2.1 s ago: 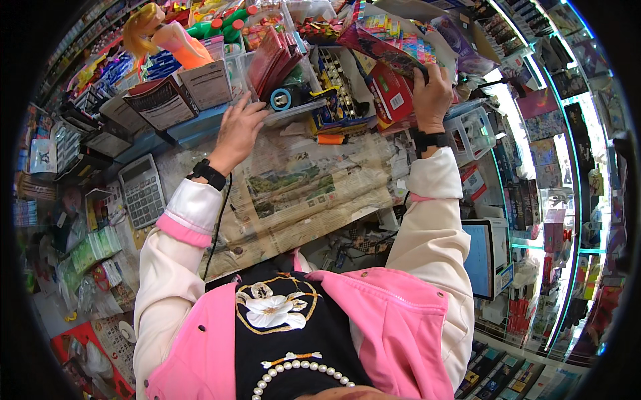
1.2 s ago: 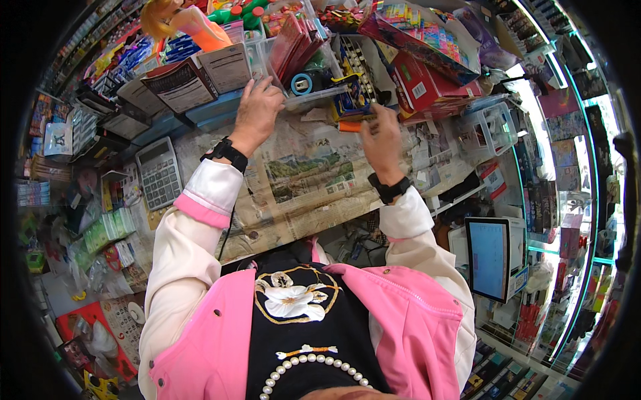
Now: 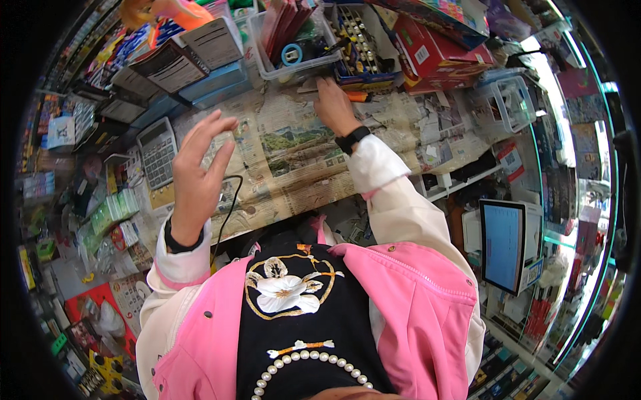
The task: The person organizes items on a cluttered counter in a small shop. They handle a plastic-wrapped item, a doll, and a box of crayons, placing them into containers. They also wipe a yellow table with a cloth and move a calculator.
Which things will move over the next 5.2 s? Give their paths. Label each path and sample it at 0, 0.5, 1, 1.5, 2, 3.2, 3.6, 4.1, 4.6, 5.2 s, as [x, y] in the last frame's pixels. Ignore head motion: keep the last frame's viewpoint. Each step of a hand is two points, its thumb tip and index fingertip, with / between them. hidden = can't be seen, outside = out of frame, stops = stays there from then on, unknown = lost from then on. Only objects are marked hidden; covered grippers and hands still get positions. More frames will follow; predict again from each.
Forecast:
small silver coin: hidden hidden [226, 198] [255, 207] hidden [347, 234] hidden hidden hidden hidden
wooden cash drawer: hidden hidden hidden hidden hidden [315, 208] [307, 228] [290, 216] [291, 209] [291, 209]
crumpled white plastic bag: hidden hidden [216, 292] [216, 292] [216, 292] [216, 292] [216, 292] [216, 292] [216, 292] [227, 274]
left hand: [228, 144]/[230, 121] [190, 253]/[184, 241] [223, 247]/[220, 238] [221, 229]/[215, 219] [227, 222]/[221, 214] [262, 235]/[272, 227] [273, 248]/[282, 237] [265, 232]/[278, 219] [225, 275]/[214, 278] [228, 284]/[220, 278]
right hand: [321, 96]/[320, 87] [314, 93]/[312, 89] [233, 192]/[216, 188] [275, 209]/[265, 205] [258, 205]/[257, 201] [346, 234]/[341, 230] [316, 236]/[310, 230] [333, 233]/[330, 230] [290, 255]/[291, 251] [226, 271]/[232, 265]

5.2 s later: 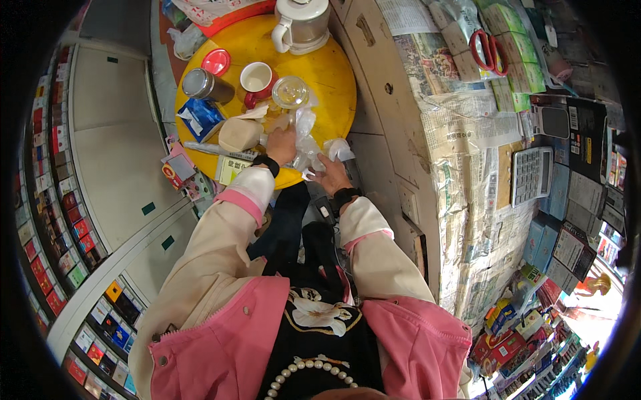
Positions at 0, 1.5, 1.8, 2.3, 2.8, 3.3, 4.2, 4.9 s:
crumpled white plastic bag: [306, 142] [473, 142] [528, 17] [547, 61] [555, 69] stops
long thin wrapped roll: [222, 151] [222, 151] [222, 151] [222, 151] [222, 151] [222, 151] [223, 157] [192, 149]
green and white medicine box: [233, 170] [233, 170] [233, 170] [233, 170] [233, 170] [233, 170] [231, 178] [205, 178]
left hand: [291, 144]/[295, 128] [465, 134]/[468, 117] [520, 16]/outside [534, 48]/[536, 47] [541, 75]/[539, 50] [523, 209]/[541, 185] [216, 173]/[216, 166] [220, 155]/[239, 152]
right hand: [321, 152]/[321, 151] [445, 236]/[463, 214] [434, 250]/[448, 232] [446, 249]/[457, 238] [449, 250]/[457, 240] [440, 247]/[443, 235] [269, 171]/[275, 151] [245, 161]/[264, 139]

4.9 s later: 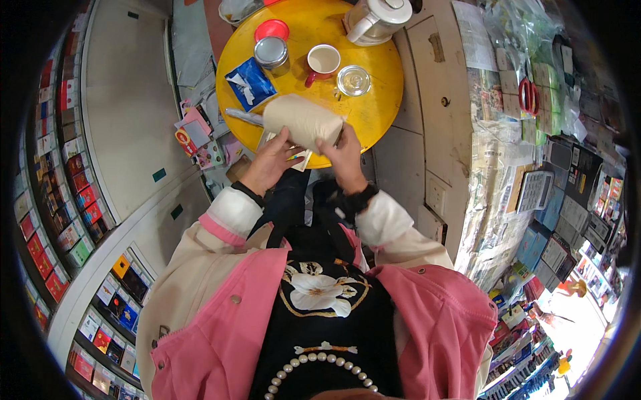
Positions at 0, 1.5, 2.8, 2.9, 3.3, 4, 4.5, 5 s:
long thin wrapped roll: [250, 118] [250, 118] [292, 131] [289, 131] [250, 168] [191, 119] hidden hidden
green and white medicine box: [298, 158] [298, 158] [298, 158] [292, 151] [286, 156] [181, 106] [189, 45] [189, 45]
beige toilet paper roll: [302, 122] [333, 175] [316, 108] stops
torn piece of toilet paper: hidden hidden [343, 167] [334, 163] [340, 164] [326, 170] [367, 134] [374, 116]
tumbler with steel lid: [271, 54] [271, 54] [271, 54] [271, 54] [271, 54] [271, 54] [273, 54] [280, 39]
left hand: [286, 130]/[299, 129] [351, 165]/[351, 159] [280, 127]/[284, 122] [277, 129]/[281, 124] [232, 181]/[231, 169] [237, 100]/[211, 86] [282, 68]/[265, 36] [288, 53]/[271, 22]
right hand: [313, 140]/[329, 121] [349, 157]/[332, 147] [301, 181]/[307, 157] [298, 177]/[300, 151] [301, 178]/[306, 157] [309, 169]/[318, 155] [358, 132]/[367, 125] [365, 111]/[376, 108]

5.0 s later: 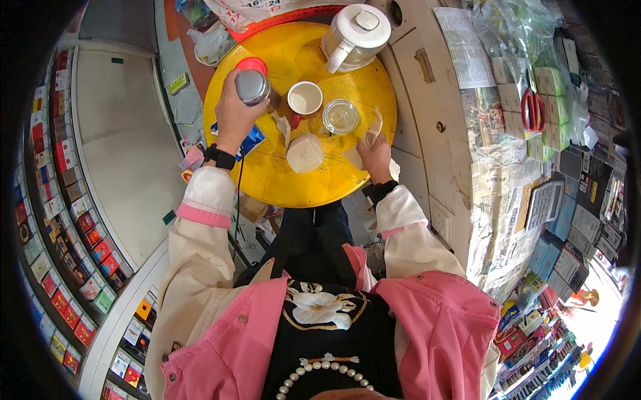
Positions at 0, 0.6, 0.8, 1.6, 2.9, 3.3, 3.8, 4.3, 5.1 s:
beige toilet paper roll: [304, 153] [304, 153] [304, 153] [304, 153] [367, 138] [380, 124] stops
torn piece of toilet paper: [369, 145] [377, 156] [368, 150] [336, 152] [358, 166] [368, 150] [347, 162] [342, 145] [348, 171]
tumbler with steel lid: [252, 88] [289, 35] [287, 43] stops
red mug with white inside: [304, 101] [304, 101] [304, 101] [310, 94] [319, 84] stops
clear glass mug: [340, 117] [340, 117] [340, 117] [347, 107] [356, 92] stops
blue tissue pack: [248, 140] [248, 140] [248, 140] [248, 140] [248, 140] [237, 132] [233, 135] [178, 176] [147, 199]
left hand: [266, 99]/[241, 69] [299, 47]/[276, 18] [291, 59]/[262, 23] [305, 117]/[305, 123] [296, 141]/[294, 136] [238, 134]/[231, 137] [241, 135]/[236, 132] [183, 176]/[177, 169] [150, 199]/[149, 195]
right hand: [358, 142]/[370, 136] [368, 154]/[376, 146] [356, 149]/[359, 143] [340, 130]/[337, 133] [353, 157]/[373, 128] [369, 139]/[399, 122] [353, 164]/[362, 157] [339, 144]/[351, 136] [336, 161]/[348, 159]

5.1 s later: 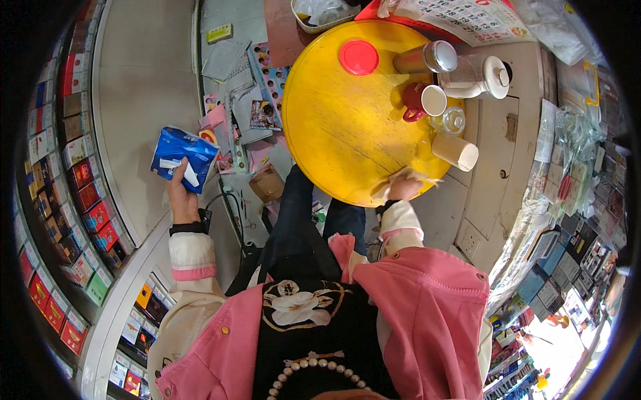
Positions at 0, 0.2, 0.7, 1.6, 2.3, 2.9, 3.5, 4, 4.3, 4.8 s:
torn piece of toilet paper: [403, 180] [300, 152] [287, 123] [376, 51] [357, 45] [383, 210] [391, 201] [441, 241] [455, 280] [481, 308]
blue tissue pack: [184, 159] [198, 156] [208, 151] [223, 132] [205, 135] [283, 92] [332, 55] [363, 69] stops
round red lid: [359, 57] [359, 57] [359, 57] [384, 48] [269, 63] [205, 86] stops
left hand: [186, 160]/[180, 153] [196, 157]/[191, 149] [206, 154]/[200, 147] [221, 136]/[216, 128] [203, 138]/[197, 132] [280, 95]/[275, 87] [321, 49]/[313, 47] [429, 245]/[429, 238] [452, 267]/[456, 259] [473, 298]/[474, 292]
right hand: [395, 168]/[404, 168] [317, 161]/[324, 155] [304, 117]/[303, 113] [360, 63]/[371, 56] [338, 53]/[339, 50] [375, 206]/[375, 198] [384, 200]/[388, 196] [429, 255]/[441, 241] [450, 304]/[464, 290] [477, 310]/[483, 311]

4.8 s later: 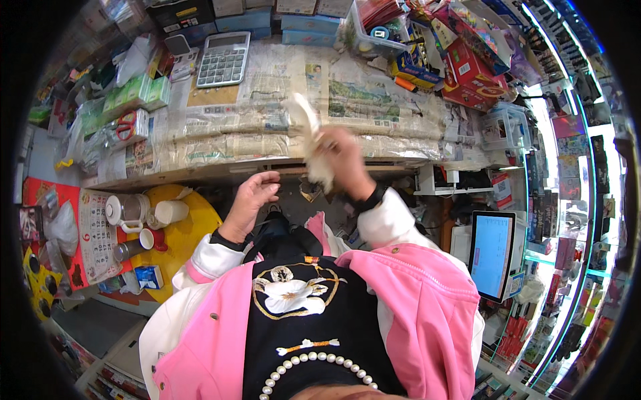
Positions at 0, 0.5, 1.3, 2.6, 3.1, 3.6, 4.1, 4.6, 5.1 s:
torn piece of toilet paper: [314, 145] [346, 80] [294, 114] [258, 85] [178, 121] [152, 146] [96, 169] [177, 173] [182, 97]
left hand: [273, 188]/[276, 176] [235, 171]/[240, 167] [244, 192]/[245, 189] [227, 211]/[229, 208] [210, 225]/[211, 221] [199, 234]/[200, 230] [198, 251]/[199, 248] [180, 227]/[181, 223] [139, 138]/[127, 130]
right hand: [323, 149]/[321, 140] [347, 105]/[342, 100] [304, 142]/[298, 137] [261, 101]/[258, 99] [197, 134]/[189, 131] [180, 153]/[174, 154] [111, 171]/[110, 170] [179, 164]/[175, 162] [195, 105]/[195, 102]

